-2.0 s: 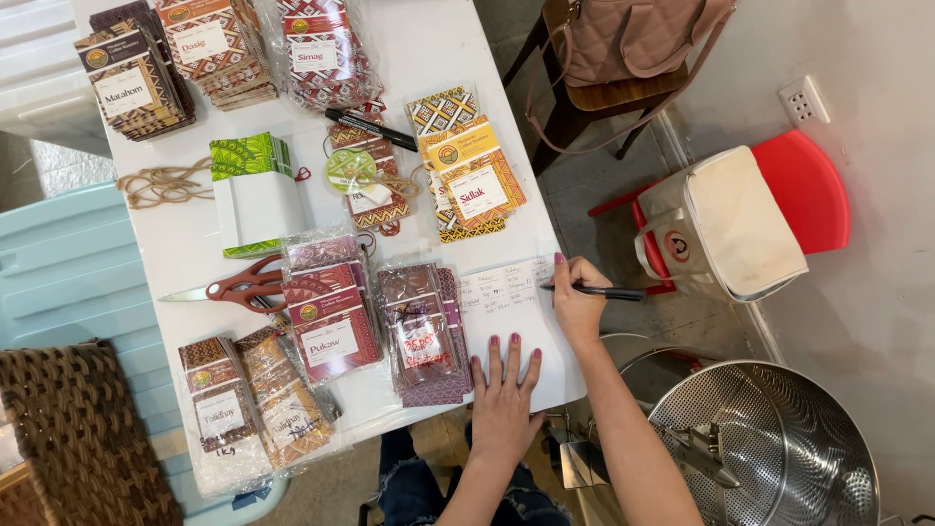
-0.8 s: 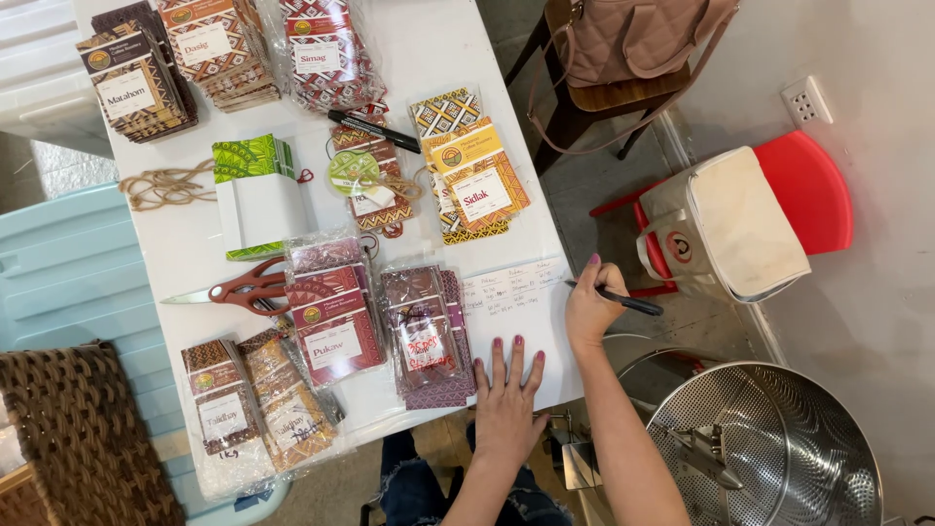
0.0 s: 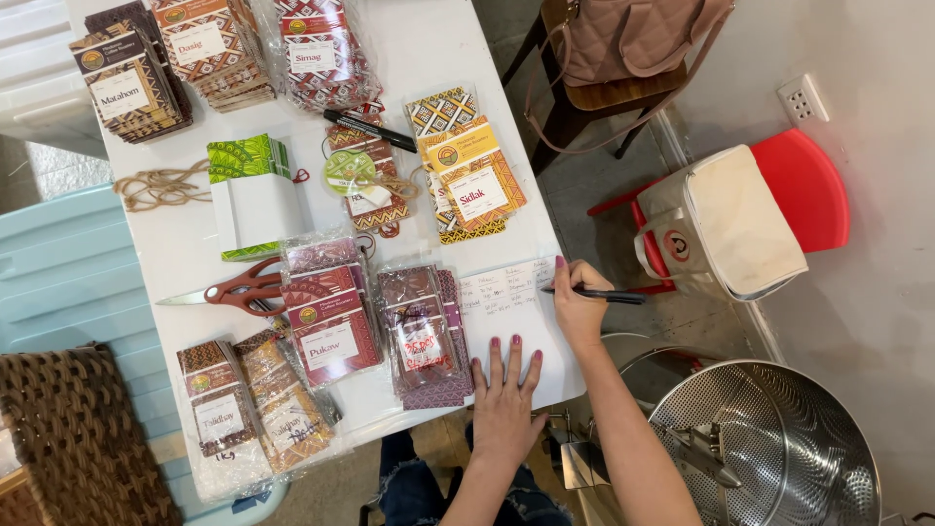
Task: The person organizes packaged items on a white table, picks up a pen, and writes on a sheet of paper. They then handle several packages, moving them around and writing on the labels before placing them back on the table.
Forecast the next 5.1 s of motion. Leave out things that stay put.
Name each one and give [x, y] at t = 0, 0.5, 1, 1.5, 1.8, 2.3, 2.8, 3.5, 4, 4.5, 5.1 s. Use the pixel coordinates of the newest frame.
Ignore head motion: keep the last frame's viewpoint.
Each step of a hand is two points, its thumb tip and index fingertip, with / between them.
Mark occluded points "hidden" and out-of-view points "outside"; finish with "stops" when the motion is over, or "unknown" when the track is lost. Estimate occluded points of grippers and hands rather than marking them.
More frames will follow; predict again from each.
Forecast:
black ballpoint pen: [596, 294] [596, 293] [591, 292] [596, 293] [597, 293] [598, 293] [608, 292] [608, 289] stops
right hand: [561, 260]/[573, 295] [563, 260]/[576, 295] [562, 259]/[576, 294] [571, 259]/[580, 294] [569, 258]/[579, 294] [575, 258]/[582, 293] [583, 256]/[583, 294] [574, 254]/[588, 291] [583, 254]/[592, 292] [587, 253]/[592, 292] [593, 253]/[596, 291]

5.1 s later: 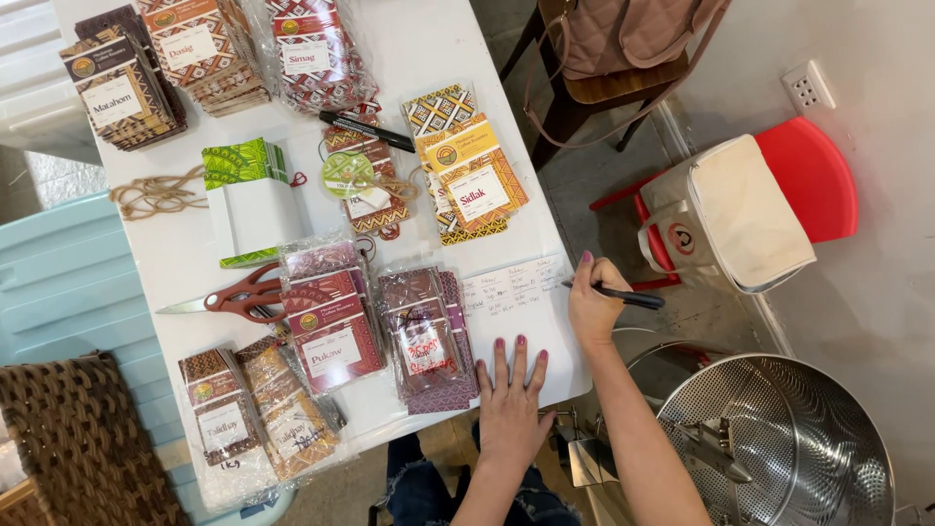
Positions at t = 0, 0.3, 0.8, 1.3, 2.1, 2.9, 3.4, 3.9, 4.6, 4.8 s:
right hand: [590, 255]/[593, 294] [590, 256]/[595, 295] [594, 256]/[600, 294] [600, 256]/[601, 294] [570, 263]/[584, 300] stops

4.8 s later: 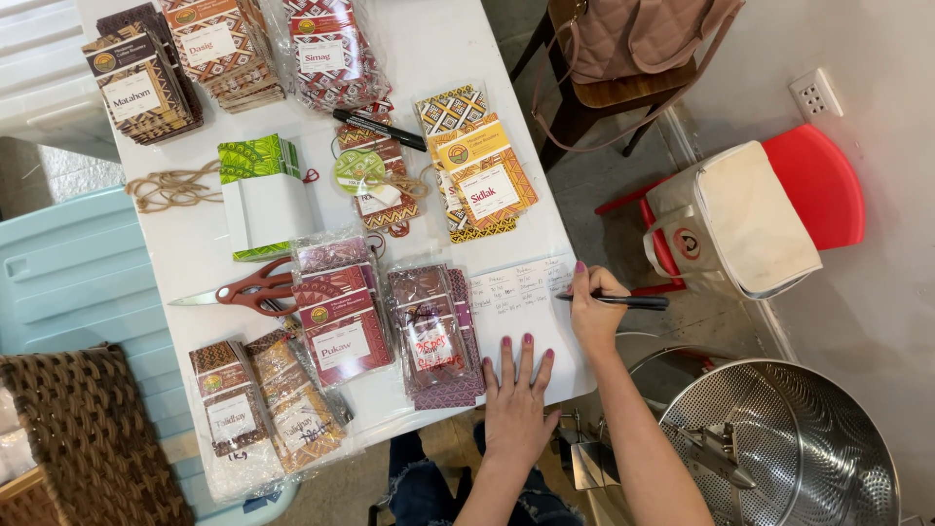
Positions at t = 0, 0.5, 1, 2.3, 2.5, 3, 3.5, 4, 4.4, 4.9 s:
left hand: [562, 411]/[550, 349] [563, 410]/[551, 348] [564, 411]/[551, 348] [494, 399]/[445, 360] [494, 400]/[446, 359] [538, 407]/[488, 361] [571, 408]/[549, 360] stops

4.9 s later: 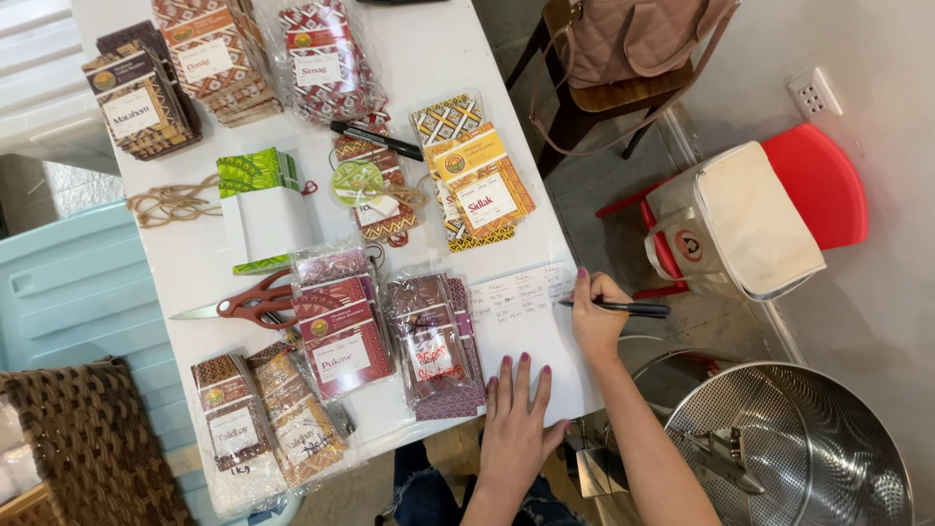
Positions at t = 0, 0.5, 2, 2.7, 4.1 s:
black ballpoint pen: [615, 307] [616, 304] [614, 300] [611, 296] [528, 316]
left hand: [568, 420]/[547, 368] [565, 418]/[547, 366] [567, 428]/[546, 369] [568, 430]/[545, 365] [563, 425]/[537, 352]
right hand: [584, 271]/[595, 308] [586, 269]/[595, 307] [579, 268]/[584, 303] [603, 271]/[575, 296] [527, 327]/[542, 333]

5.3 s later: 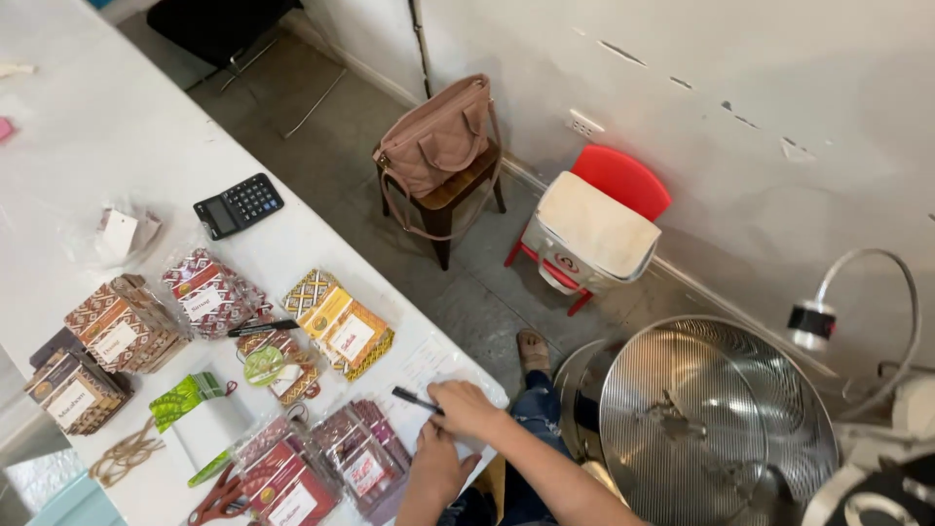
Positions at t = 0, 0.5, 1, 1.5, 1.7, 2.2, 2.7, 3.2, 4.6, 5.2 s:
right hand: [435, 418]/[438, 405] [449, 356]/[458, 374] [520, 282]/[524, 280] [523, 226]/[530, 227] [491, 209]/[498, 208] [441, 140]/[449, 141] [454, 121]/[462, 120] [469, 120]/[463, 124] [506, 148]/[493, 149] [498, 150]/[484, 152]

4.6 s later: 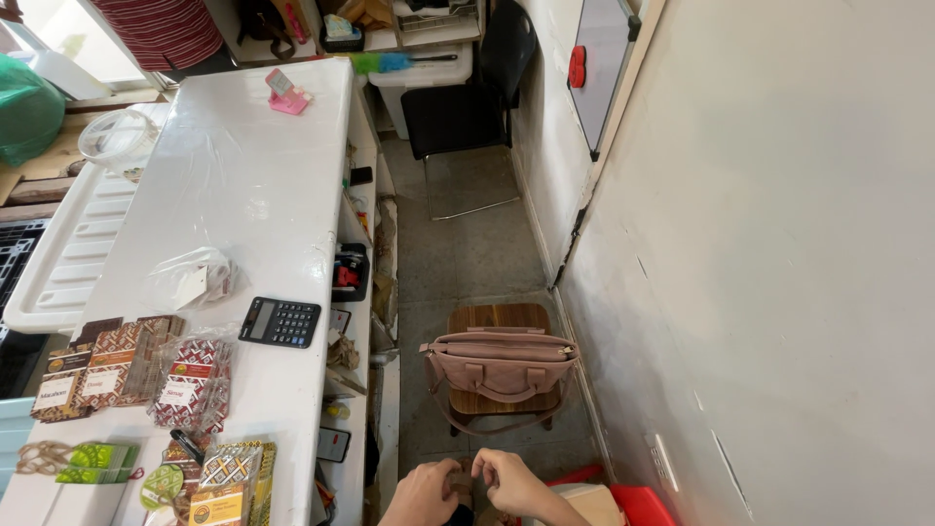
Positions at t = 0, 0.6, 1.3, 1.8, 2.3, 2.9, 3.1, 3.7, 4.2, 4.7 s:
stack of yellow patterned Sidlak wrappers: [229, 489] [229, 489] [229, 489] [229, 489] [234, 510] [248, 500] [248, 496] stops
left hand: [456, 490]/[463, 470] [439, 495]/[454, 481] [363, 427]/[373, 405] [284, 460]/[254, 433] outside outside stops
right hand: [491, 492]/[476, 483] [477, 493]/[462, 483] [399, 400]/[386, 394] [344, 432]/[336, 434] [266, 482]/[220, 476] [272, 476]/[232, 476] [274, 474]/[235, 476] [279, 469]/[245, 471] stops

